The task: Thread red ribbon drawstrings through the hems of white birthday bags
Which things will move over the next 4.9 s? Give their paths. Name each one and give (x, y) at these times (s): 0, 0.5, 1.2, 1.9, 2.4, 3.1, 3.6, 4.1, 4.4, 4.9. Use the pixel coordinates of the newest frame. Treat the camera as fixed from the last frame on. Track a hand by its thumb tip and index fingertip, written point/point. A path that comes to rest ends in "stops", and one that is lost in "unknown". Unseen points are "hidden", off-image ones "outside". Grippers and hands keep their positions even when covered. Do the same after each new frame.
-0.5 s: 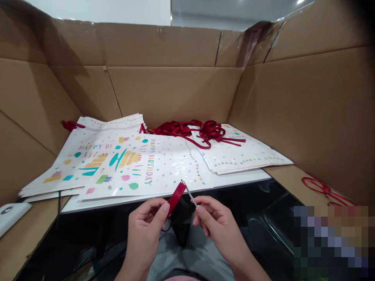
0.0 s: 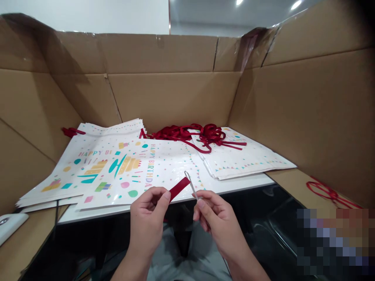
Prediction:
red ribbon drawstring: (178, 189) (179, 189) (190, 174) (223, 184) (223, 194) (222, 208) (206, 210) (233, 206) (198, 217) (199, 223)
looped wire threading tool: (195, 193) (197, 199) (191, 191) (219, 204) (223, 222) (222, 219) (214, 219) (245, 200) (201, 215) (206, 226)
left hand: (167, 191)/(167, 194) (172, 192)/(171, 196) (182, 176)/(181, 176) (224, 182)/(217, 183) (234, 194)/(226, 189) (225, 214)/(224, 213) (187, 192)/(184, 190) (186, 190)/(185, 191) (185, 186)/(185, 191) (186, 189)/(185, 195)
right hand: (197, 198)/(192, 197) (199, 203)/(193, 201) (195, 197)/(186, 196) (221, 175)/(222, 168) (222, 190)/(225, 187) (222, 195)/(222, 206) (210, 196)/(208, 211) (239, 169)/(230, 183) (194, 199)/(201, 214) (194, 207)/(202, 221)

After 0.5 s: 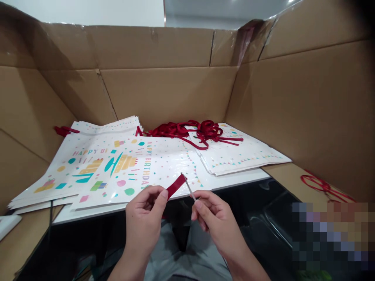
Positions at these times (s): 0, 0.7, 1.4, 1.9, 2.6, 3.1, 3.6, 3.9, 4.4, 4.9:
red ribbon drawstring: (175, 187) (185, 171) (217, 180) (218, 190) (217, 204) (202, 205) (227, 201) (195, 213) (196, 219) (196, 221)
looped wire threading tool: (192, 195) (186, 188) (213, 200) (218, 217) (217, 214) (209, 215) (239, 195) (197, 211) (202, 221) (203, 225)
left hand: (166, 190)/(166, 194) (176, 173)/(175, 173) (218, 177)/(211, 179) (228, 190)/(221, 185) (220, 209)/(219, 208) (184, 188)/(181, 187) (183, 187)/(182, 188) (182, 183)/(182, 188) (183, 185)/(182, 192) (183, 187)/(185, 193)
right hand: (194, 199)/(189, 198) (189, 194)/(181, 193) (215, 171)/(217, 164) (217, 186)/(220, 183) (217, 191)/(218, 201) (206, 193)/(204, 207) (233, 164)/(225, 178) (191, 195)/(197, 210) (191, 203)/(198, 217) (191, 204)/(199, 217)

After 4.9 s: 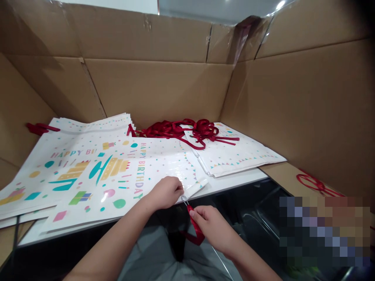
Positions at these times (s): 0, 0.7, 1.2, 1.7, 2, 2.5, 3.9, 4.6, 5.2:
white birthday bag: (132, 173) (133, 173) (134, 173) (133, 173) (134, 174) (134, 174) (138, 184) (138, 186) (136, 186)
red ribbon drawstring: (196, 230) (196, 230) (196, 229) (197, 231) (197, 231) (196, 230) (201, 222) (192, 212) (189, 214)
looped wire threading tool: (204, 234) (207, 238) (208, 240) (208, 239) (209, 241) (209, 243) (218, 246) (208, 237) (202, 233)
left hand: (181, 191)/(182, 198) (181, 192)/(183, 197) (181, 192)/(183, 197) (180, 193)/(183, 197) (180, 192)/(182, 197) (181, 193)/(184, 197) (184, 210)/(192, 203) (181, 212)/(190, 205) (184, 211)/(187, 203)
right hand: (190, 211)/(199, 226) (191, 210)/(199, 226) (190, 211)/(199, 226) (191, 212)/(199, 227) (191, 211)/(199, 226) (191, 211)/(198, 226) (193, 206)/(198, 222) (202, 239)/(208, 245) (210, 256)/(212, 272)

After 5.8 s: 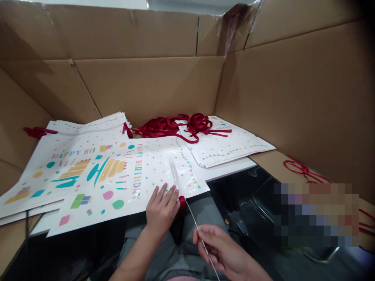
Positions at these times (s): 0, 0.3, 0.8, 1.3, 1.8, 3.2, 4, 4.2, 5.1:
white birthday bag: (131, 178) (131, 177) (129, 180) (127, 182) (124, 192) (121, 200) (104, 111) (108, 158) (119, 166)
red ribbon drawstring: (182, 201) (180, 201) (179, 207) (178, 210) (180, 220) hidden hidden hidden hidden
looped wire threading tool: (192, 216) (188, 216) (183, 210) (183, 214) (173, 185) hidden (142, 142) (161, 174) hidden
left hand: (177, 198)/(179, 191) (175, 198)/(178, 191) (173, 202)/(176, 194) (173, 206)/(175, 196) (174, 217)/(177, 206) unknown
right hand: (196, 227)/(195, 241) (185, 206)/(181, 216) (183, 214)/(180, 216) (186, 251)/(179, 224) (179, 228)/(176, 203) (159, 145)/(164, 147) (140, 130)/(141, 130) (160, 167)/(161, 168) unknown

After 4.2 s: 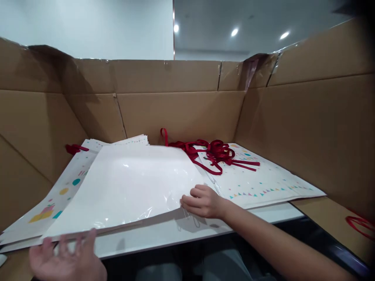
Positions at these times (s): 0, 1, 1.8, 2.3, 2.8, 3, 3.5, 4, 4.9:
white birthday bag: (135, 186) (140, 193) (133, 220) (146, 203) (145, 205) (145, 206) (143, 202) stops
red ribbon drawstring: hidden hidden hidden outside outside outside outside (208, 277) (203, 278)
looped wire threading tool: (186, 212) hidden hidden (249, 227) outside (225, 254) outside outside outside
left hand: (107, 231)/(50, 239) (176, 212)/(185, 199) (186, 253)/(188, 224) (187, 247)/(180, 220) (190, 245)/(185, 225) (184, 238)/(188, 228) (191, 226)/(189, 227) (188, 222)/(189, 227) (187, 217)/(185, 229)

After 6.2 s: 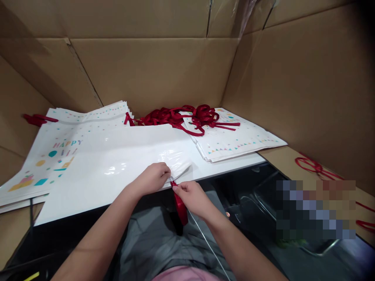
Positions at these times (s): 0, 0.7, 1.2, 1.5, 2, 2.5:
white birthday bag: (123, 164) (129, 173) (129, 175) (126, 178) (126, 171) (128, 165)
red ribbon drawstring: (180, 206) (183, 213) (180, 205) (178, 207) (171, 201) (172, 198)
looped wire threading tool: (199, 229) (202, 233) (199, 228) (190, 216) (183, 215) (179, 207)
left hand: (168, 175)/(169, 180) (169, 197)/(176, 189) (169, 199)/(177, 193) (172, 195)/(172, 184) (166, 190)/(169, 182) (165, 188)/(168, 181)
right hand: (173, 188)/(181, 199) (176, 189)/(181, 202) (181, 208)/(190, 220) (185, 225)/(192, 234) (182, 230)/(189, 242) (182, 263)/(172, 243)

